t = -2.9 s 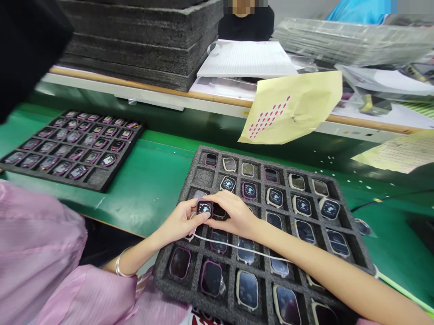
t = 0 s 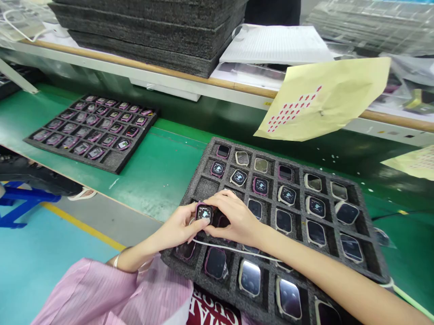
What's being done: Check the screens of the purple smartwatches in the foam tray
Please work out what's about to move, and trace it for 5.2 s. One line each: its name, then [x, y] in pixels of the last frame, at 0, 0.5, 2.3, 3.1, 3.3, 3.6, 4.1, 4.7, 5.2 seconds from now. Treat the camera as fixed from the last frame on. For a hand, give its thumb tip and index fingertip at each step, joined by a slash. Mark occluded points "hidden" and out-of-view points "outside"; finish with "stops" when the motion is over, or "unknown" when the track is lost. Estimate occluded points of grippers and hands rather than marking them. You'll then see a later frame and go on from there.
black watch charger with white cable: hidden hidden [206, 204] hidden hidden hidden [215, 213] [240, 223] [236, 220]
purple smartwatch: [204, 214] [204, 214] [209, 191] stops
silver smartwatch: hidden hidden [213, 207] [214, 215] [215, 216] [215, 215] [237, 202] stops
silver smartwatch: [254, 209] [254, 209] [254, 209] [254, 209] [254, 209] [254, 209] [261, 211] [269, 215] [263, 223]
left hand: [211, 218]/[210, 216] [210, 217]/[210, 215] [223, 219]/[217, 219] [222, 218]/[222, 212] [223, 219]/[223, 212] [223, 220]/[223, 214] [226, 229]/[225, 216] [255, 246]/[249, 234] [255, 250]/[248, 226]
right hand: [205, 223]/[202, 206] [205, 222]/[203, 206] [222, 213]/[214, 196] [215, 224]/[213, 207] [214, 227]/[213, 206] [214, 225]/[213, 207] [237, 211]/[237, 192] [259, 221]/[260, 206] [251, 227]/[251, 210]

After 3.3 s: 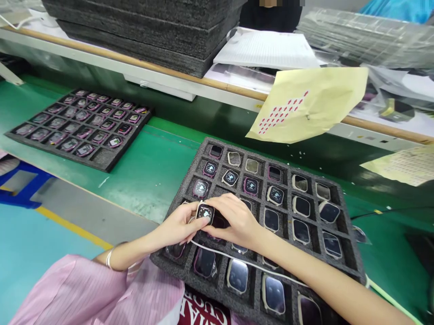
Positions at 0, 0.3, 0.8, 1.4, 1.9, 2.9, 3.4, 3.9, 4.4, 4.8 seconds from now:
black watch charger with white cable: hidden hidden [205, 211] [229, 221] [226, 218] [211, 215] [218, 222] [216, 206] [221, 217] [216, 219]
silver smartwatch: [205, 214] [205, 213] [226, 200] stops
silver smartwatch: [245, 206] [245, 206] [248, 208] [252, 210] [244, 217] [238, 231] [239, 249] [234, 232] [231, 219] [225, 219]
left hand: [213, 217]/[214, 210] [213, 218]/[214, 212] [216, 226]/[216, 214] [242, 243]/[237, 231] [242, 246]/[237, 224] [233, 234]/[217, 218] [237, 253]/[222, 218] [237, 226]/[222, 204] [235, 247]/[233, 227] [236, 229]/[230, 226]
right hand: [204, 225]/[204, 205] [204, 223]/[203, 205] [227, 209]/[228, 191] [247, 219]/[248, 205] [239, 225]/[240, 208] [244, 237]/[227, 226] [245, 256]/[230, 244] unknown

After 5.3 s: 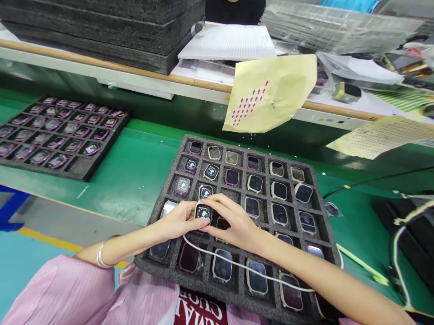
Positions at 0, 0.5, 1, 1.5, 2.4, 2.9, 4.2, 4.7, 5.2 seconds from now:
black watch charger with white cable: hidden hidden hidden [204, 214] [240, 210] [230, 218] hidden [239, 221] [262, 224]
silver smartwatch: [203, 212] [203, 215] [203, 216] [222, 197] [228, 201] [232, 202] stops
silver smartwatch: [252, 207] [252, 207] [252, 207] [254, 210] [259, 215] [239, 216] [236, 221] [258, 212] [254, 208]
left hand: [212, 220]/[209, 219] [214, 222]/[209, 221] [215, 225]/[209, 223] [215, 238]/[212, 220] [250, 248]/[249, 225] [254, 226]/[244, 222] [248, 231]/[244, 227] [251, 249]/[244, 227] [277, 254]/[267, 236]
right hand: [204, 225]/[199, 203] [204, 225]/[200, 205] [204, 226]/[201, 206] [220, 209]/[220, 192] [255, 225]/[256, 207] [236, 226]/[237, 211] [235, 232]/[237, 215] [261, 222]/[263, 203] [285, 228]/[285, 212]

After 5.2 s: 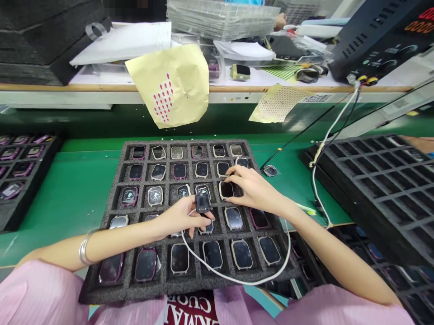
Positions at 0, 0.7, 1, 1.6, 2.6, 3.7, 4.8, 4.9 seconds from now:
black watch charger with white cable: [202, 202] hidden hidden hidden [205, 210] hidden hidden [198, 215]
silver smartwatch: [227, 190] [201, 206] [201, 206] [205, 206] [227, 192] stops
silver smartwatch: [247, 188] [247, 188] [247, 188] [247, 188] [248, 191] [202, 211] [203, 213] [207, 213]
left hand: [214, 223]/[210, 211] [211, 210]/[206, 209] [210, 211]/[206, 211] [213, 219]/[210, 209] [214, 239]/[212, 215] [211, 217]/[207, 216] [212, 221]/[212, 214] [213, 228]/[213, 213]
right hand: [227, 198]/[225, 184] [201, 214]/[196, 198] [200, 217]/[196, 198] [207, 215]/[202, 195] [243, 204]/[239, 187] [198, 224]/[199, 203] [201, 224]/[200, 206] [209, 222]/[208, 202]

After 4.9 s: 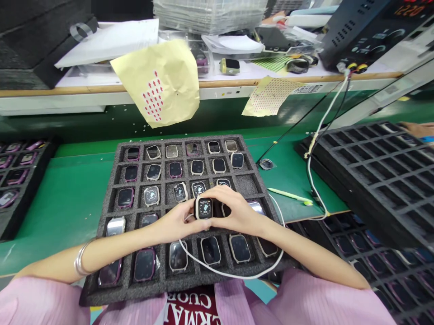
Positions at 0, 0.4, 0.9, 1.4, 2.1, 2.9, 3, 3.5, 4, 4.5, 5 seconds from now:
black watch charger with white cable: [195, 211] [201, 210] [204, 213] [195, 213] hidden hidden hidden [202, 218] [205, 224] [203, 224] hidden
silver smartwatch: [204, 209] [245, 187] stops
purple smartwatch: [255, 209] [255, 209] [266, 213] [204, 212] [200, 220] [202, 220] [202, 220] [235, 210] [240, 209] [245, 209] [251, 208]
silver smartwatch: [230, 216] [230, 216] [230, 216] [230, 216] [230, 216] [230, 216] [230, 216] [230, 216] [230, 216] [232, 217] [202, 217]
left hand: [210, 223]/[210, 208] [212, 227]/[210, 217] [213, 239]/[212, 218] [215, 226]/[208, 218] [209, 224]/[207, 222] [210, 227]/[208, 222] [210, 228]/[209, 222] [211, 241]/[211, 224] [213, 242]/[211, 230] [211, 246]/[212, 232] [211, 236]/[207, 224]
right hand: [205, 218]/[203, 197] [256, 199]/[251, 182] [261, 227]/[259, 207] [207, 222]/[202, 206] [200, 230]/[198, 211] [201, 232]/[199, 212] [202, 232]/[199, 212] [234, 225]/[232, 201] [234, 230]/[228, 213] [231, 230]/[234, 211] [199, 229]/[198, 210]

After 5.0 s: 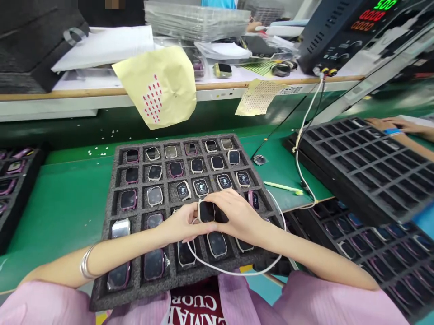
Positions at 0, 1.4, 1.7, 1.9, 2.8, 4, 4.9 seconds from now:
silver smartwatch: [207, 211] [206, 218] [207, 218] [207, 218] hidden [227, 204] [227, 204]
silver smartwatch: hidden hidden hidden hidden [205, 213] [181, 219] [181, 221]
left hand: [219, 227]/[213, 218] [215, 227]/[215, 222] [214, 227]/[213, 222] [215, 228]/[213, 222] [194, 234]/[193, 221] [192, 223]/[191, 221] [189, 226]/[192, 220]
right hand: [205, 223]/[204, 205] [203, 233]/[203, 211] [203, 232]/[204, 211] [204, 232]/[204, 211] [207, 221]/[205, 209] [181, 237]/[178, 210] [180, 236]/[178, 212]

